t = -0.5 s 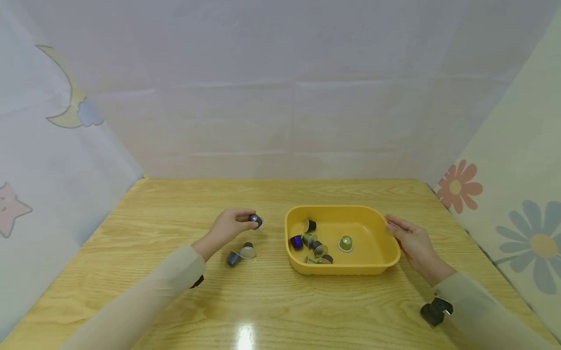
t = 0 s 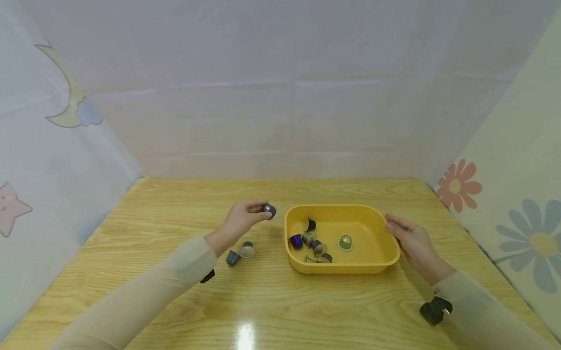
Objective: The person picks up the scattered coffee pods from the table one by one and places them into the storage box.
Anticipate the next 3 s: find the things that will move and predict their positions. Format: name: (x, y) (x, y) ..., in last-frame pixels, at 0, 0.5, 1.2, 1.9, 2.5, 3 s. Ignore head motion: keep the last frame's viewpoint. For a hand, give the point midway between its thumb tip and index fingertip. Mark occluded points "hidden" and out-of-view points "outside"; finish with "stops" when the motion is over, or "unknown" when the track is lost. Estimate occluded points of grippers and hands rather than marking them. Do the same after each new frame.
blue-gray coffee pod: (268, 211) (283, 209) (305, 217) (325, 218) (335, 221) (333, 237)
left hand: (275, 209) (289, 206) (311, 215) (331, 216) (341, 213) (328, 211)

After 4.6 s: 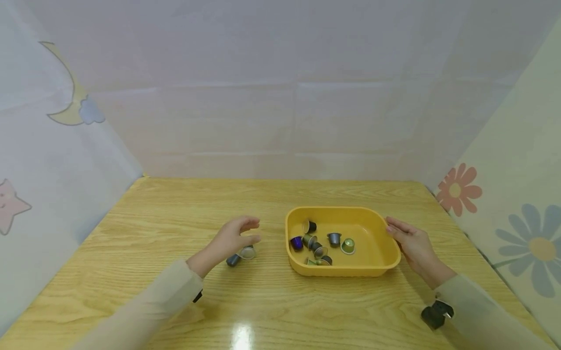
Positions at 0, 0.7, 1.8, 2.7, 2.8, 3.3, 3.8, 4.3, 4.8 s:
black coffee pod with silver lid: (248, 253) (248, 253) (253, 244) (279, 233) (281, 233) (299, 233) (312, 238) (325, 234) (346, 236)
left hand: (266, 229) (255, 244) (260, 241) (286, 232) (288, 232) (305, 231) (319, 236) (333, 232) (355, 235)

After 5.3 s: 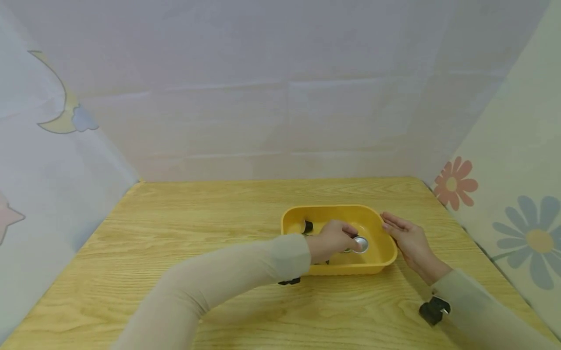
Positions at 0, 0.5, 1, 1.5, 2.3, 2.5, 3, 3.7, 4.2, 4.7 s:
black coffee pod with silver lid: (359, 244) (359, 259) stops
blue-gray coffee pod: (228, 263) (228, 263) (228, 263) (228, 263) (228, 263) (228, 263) (228, 263) (228, 261) (229, 258) (239, 250)
left hand: (368, 244) (359, 239) (319, 223) (284, 222) (254, 240) (249, 247) (238, 257) (236, 263) (239, 261) (248, 252)

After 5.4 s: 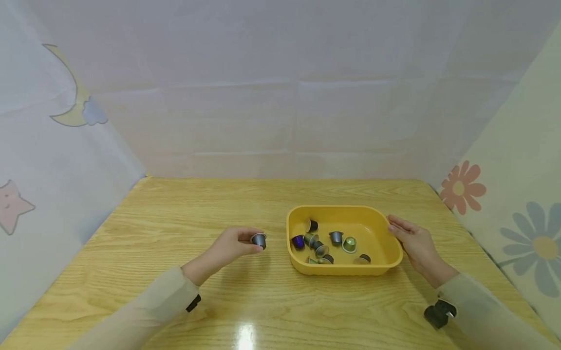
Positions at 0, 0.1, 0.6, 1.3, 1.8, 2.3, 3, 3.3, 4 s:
blue-gray coffee pod: (259, 240) (261, 240) (274, 238) (295, 234) (309, 234) (321, 234) (336, 230) (343, 228) (354, 223)
left hand: (268, 242) (270, 243) (284, 240) (306, 237) (320, 235) (333, 234) (349, 233) (356, 230) (366, 226)

